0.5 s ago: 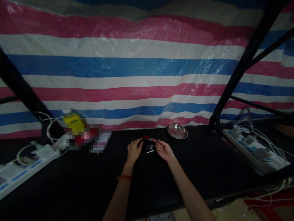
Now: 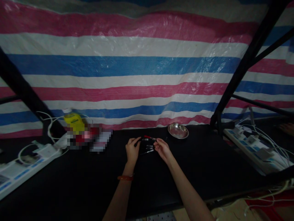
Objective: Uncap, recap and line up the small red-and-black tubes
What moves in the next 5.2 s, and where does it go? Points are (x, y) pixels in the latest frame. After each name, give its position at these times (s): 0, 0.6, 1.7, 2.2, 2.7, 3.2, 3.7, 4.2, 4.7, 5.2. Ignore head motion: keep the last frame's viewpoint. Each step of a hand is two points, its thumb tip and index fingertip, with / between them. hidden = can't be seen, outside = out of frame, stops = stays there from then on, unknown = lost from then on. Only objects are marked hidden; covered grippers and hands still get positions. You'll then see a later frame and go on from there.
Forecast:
small black tube with silver tip: (140, 141) (144, 141) (137, 137) (148, 140) (149, 141) stops
small red tube cap: (155, 141) (154, 142) (162, 144) (162, 144) (161, 144) (161, 144) (164, 143) (166, 144) (165, 147) (161, 149)
left hand: (139, 141)/(141, 137) (141, 142)/(142, 138) (136, 141)/(136, 137) (142, 143)/(145, 138) (144, 145)/(148, 140) (145, 142)/(147, 139) (161, 147)/(165, 143) (161, 149)/(166, 143) (162, 149)/(165, 144) (158, 151)/(158, 147)
right hand: (156, 140)/(156, 139) (156, 140)/(156, 142) (162, 144)/(161, 137) (154, 144)/(152, 140) (154, 146)/(150, 144) (164, 144)/(164, 136) (167, 145)/(162, 142) (168, 146)/(166, 142) (167, 147)/(165, 145) (165, 149)/(163, 147)

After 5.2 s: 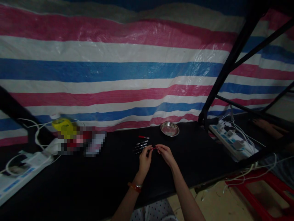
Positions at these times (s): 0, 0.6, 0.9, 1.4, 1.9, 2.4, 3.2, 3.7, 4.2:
left hand: (152, 150)/(152, 146) (148, 148)/(147, 145) (150, 148)/(150, 147) (150, 147)/(149, 144) (150, 147)/(151, 143) (151, 148)/(152, 144) (139, 138)/(141, 135) (139, 140)/(140, 137) (141, 140)/(139, 136)
right hand: (158, 147)/(156, 146) (155, 151)/(153, 149) (153, 152)/(152, 146) (152, 153)/(151, 151) (152, 153)/(151, 151) (152, 153)/(150, 151) (153, 139)/(154, 138) (149, 134)/(149, 134) (150, 134)/(151, 132)

